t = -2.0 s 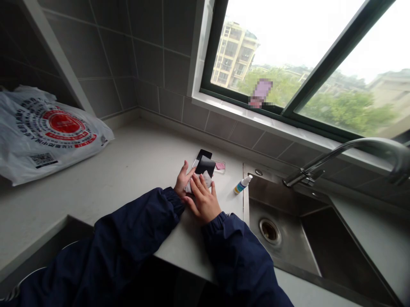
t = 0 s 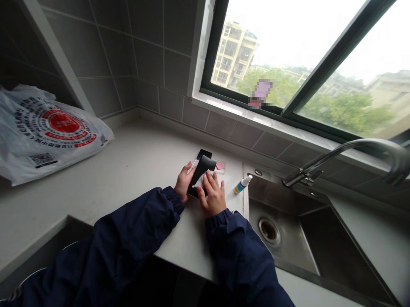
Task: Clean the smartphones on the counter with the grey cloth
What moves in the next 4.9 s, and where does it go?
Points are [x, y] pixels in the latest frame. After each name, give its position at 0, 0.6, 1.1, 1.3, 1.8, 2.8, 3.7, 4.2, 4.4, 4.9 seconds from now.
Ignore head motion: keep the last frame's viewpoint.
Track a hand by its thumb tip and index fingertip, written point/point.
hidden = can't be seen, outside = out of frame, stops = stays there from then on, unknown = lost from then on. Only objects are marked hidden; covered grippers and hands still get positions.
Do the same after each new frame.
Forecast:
white smartphone with black screen: [202, 176] [207, 182] [207, 184] [201, 175] [197, 176] hidden [206, 193] [204, 179] [196, 176] [199, 175]
grey cloth: [206, 179] [211, 175] [212, 174] [203, 180] [199, 183] [202, 181] [216, 175] [204, 179] [197, 185] [204, 181]
left hand: [192, 162]/[208, 164] [200, 167]/[212, 169] [201, 169]/[213, 168] [191, 163]/[207, 164] [181, 159]/[203, 161] unknown
right hand: [200, 188]/[202, 174] [198, 188]/[204, 171] [202, 186]/[206, 170] [190, 196]/[191, 180] [185, 200]/[184, 183] [188, 198]/[188, 182] [208, 182]/[216, 167] [193, 193]/[193, 179] [190, 196]/[185, 189] [201, 187]/[199, 177]

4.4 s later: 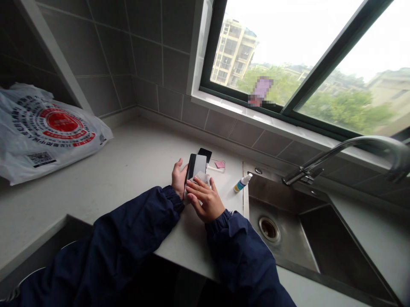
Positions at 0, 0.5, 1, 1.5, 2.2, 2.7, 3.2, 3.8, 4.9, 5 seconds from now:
white smartphone with black screen: [196, 175] [199, 173] [205, 187] [209, 189] [207, 188] [206, 183] [206, 183] [206, 182] [204, 178] [205, 177]
grey cloth: [197, 184] [204, 179] [217, 173] [208, 178] [211, 174] [210, 177] [215, 173] [207, 177] [206, 180] [206, 180]
left hand: [185, 159]/[202, 160] [189, 160]/[205, 161] [203, 170]/[215, 171] [205, 170]/[218, 171] [201, 169]/[213, 172] [200, 167]/[213, 170] [200, 167]/[213, 170] [197, 165]/[211, 170] [190, 162]/[204, 168] [191, 163]/[205, 168]
right hand: [190, 195]/[185, 188] [201, 186]/[199, 175] [209, 180]/[218, 167] [198, 187]/[204, 170] [205, 183]/[211, 168] [208, 185]/[205, 175] [204, 185]/[207, 171] [197, 190]/[196, 178] [193, 195]/[189, 186] [194, 195]/[189, 187]

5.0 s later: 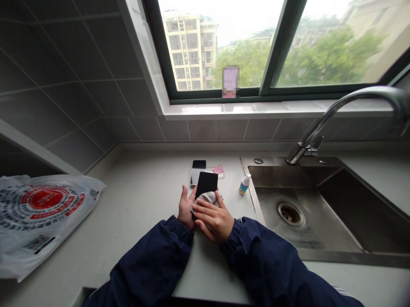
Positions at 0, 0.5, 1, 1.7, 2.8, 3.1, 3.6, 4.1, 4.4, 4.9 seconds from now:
white smartphone with black screen: [206, 194] [209, 201] [206, 196] [210, 202] [197, 191] [204, 192] [210, 204] [202, 194] [200, 192] [205, 198]
grey cloth: [206, 200] [216, 184] [208, 195] [213, 193] [202, 205] [203, 203] [213, 188] [208, 198] [205, 199] [207, 191]
left hand: [185, 186]/[203, 183] [193, 188]/[209, 184] [190, 186]/[206, 182] [195, 190]/[210, 185] [179, 185]/[198, 180] [183, 186]/[202, 181] [194, 191]/[212, 185] [184, 186]/[201, 180] [182, 184]/[201, 178] [190, 187]/[203, 182]
right hand: [198, 221]/[191, 214] [209, 204]/[207, 186] [205, 215]/[198, 202] [206, 211]/[201, 196] [196, 230]/[188, 215] [197, 226]/[190, 209] [207, 209]/[207, 189] [201, 220]/[196, 203] [206, 215]/[198, 204] [201, 217]/[202, 193]

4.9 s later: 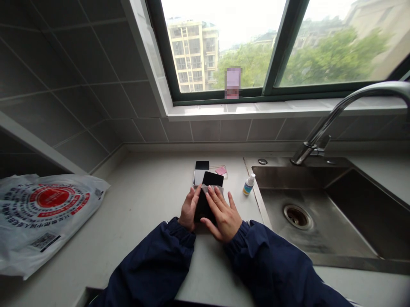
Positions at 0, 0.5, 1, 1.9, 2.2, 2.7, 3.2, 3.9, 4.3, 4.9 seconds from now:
white smartphone with black screen: [209, 198] [212, 210] [215, 208] [212, 210] [210, 205] [207, 199] [199, 192] [196, 192] [198, 193] [198, 190]
grey cloth: [211, 191] [222, 182] [211, 195] [221, 181] [226, 181] [224, 181] [206, 195] [204, 203] [200, 207] [203, 203]
left hand: [193, 187]/[206, 182] [205, 197]/[218, 187] [198, 190]/[218, 189] [201, 192]/[218, 188] [196, 190]/[215, 186] [191, 186]/[209, 182] [181, 184]/[201, 178] [176, 185]/[200, 180] [177, 185]/[203, 184] [189, 187]/[204, 181]
right hand: [205, 217]/[206, 193] [214, 205]/[218, 183] [208, 213]/[205, 194] [217, 203]/[217, 182] [225, 197]/[222, 180] [220, 200]/[220, 181] [207, 218]/[203, 199] [202, 228]/[194, 214] [191, 247]/[187, 215] [205, 222]/[192, 208]

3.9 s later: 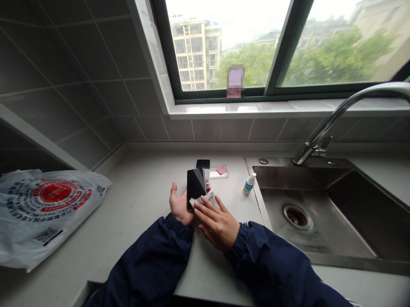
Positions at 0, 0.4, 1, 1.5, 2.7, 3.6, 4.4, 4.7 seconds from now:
grey cloth: [204, 201] [201, 205] [204, 201] [208, 200] [214, 201] [215, 207] [217, 220] [214, 223]
left hand: [178, 182]/[201, 179] [179, 183]/[204, 182] [190, 185]/[205, 179] [197, 189]/[213, 184] [196, 186]/[199, 176] [207, 192]/[205, 181] [186, 181]/[208, 179] [179, 183]/[208, 180]
right hand: [202, 225]/[194, 211] [191, 244]/[188, 212] [205, 220]/[193, 206] [208, 214]/[198, 205] [218, 205]/[211, 190] [215, 206]/[212, 191] [216, 198]/[211, 196] [212, 202]/[207, 204]

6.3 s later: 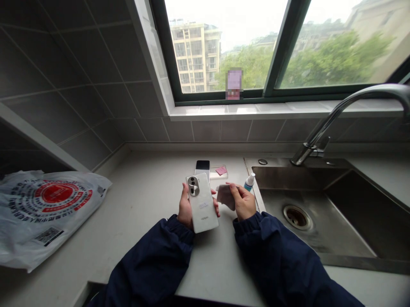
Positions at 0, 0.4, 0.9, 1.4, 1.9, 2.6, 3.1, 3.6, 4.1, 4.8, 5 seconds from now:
white smartphone with black screen: [202, 202] [209, 213] [204, 205] [205, 206] [207, 212] [207, 212] [208, 217] [208, 216] [205, 206] [196, 201] [194, 201]
grey cloth: [225, 195] [218, 192] [210, 195] [204, 198] [212, 191] [209, 194] [213, 191] [213, 190] [207, 196] [198, 213] [201, 211]
left hand: [186, 183]/[215, 192] [199, 187]/[224, 195] [191, 185]/[212, 184] [194, 185]/[216, 192] [197, 187]/[216, 188] [197, 186]/[216, 190] [200, 188]/[220, 191] [199, 188]/[220, 187] [191, 184]/[215, 185] [176, 185]/[202, 186] [175, 186]/[199, 186]
right hand: [232, 183]/[226, 184] [213, 207]/[207, 196] [201, 224]/[199, 203] [199, 225]/[196, 208] [204, 216]/[201, 197] [205, 216]/[199, 201] [206, 213]/[203, 194] [212, 206]/[208, 189] [206, 216]/[200, 202] [200, 230]/[193, 223] [202, 225]/[195, 220]

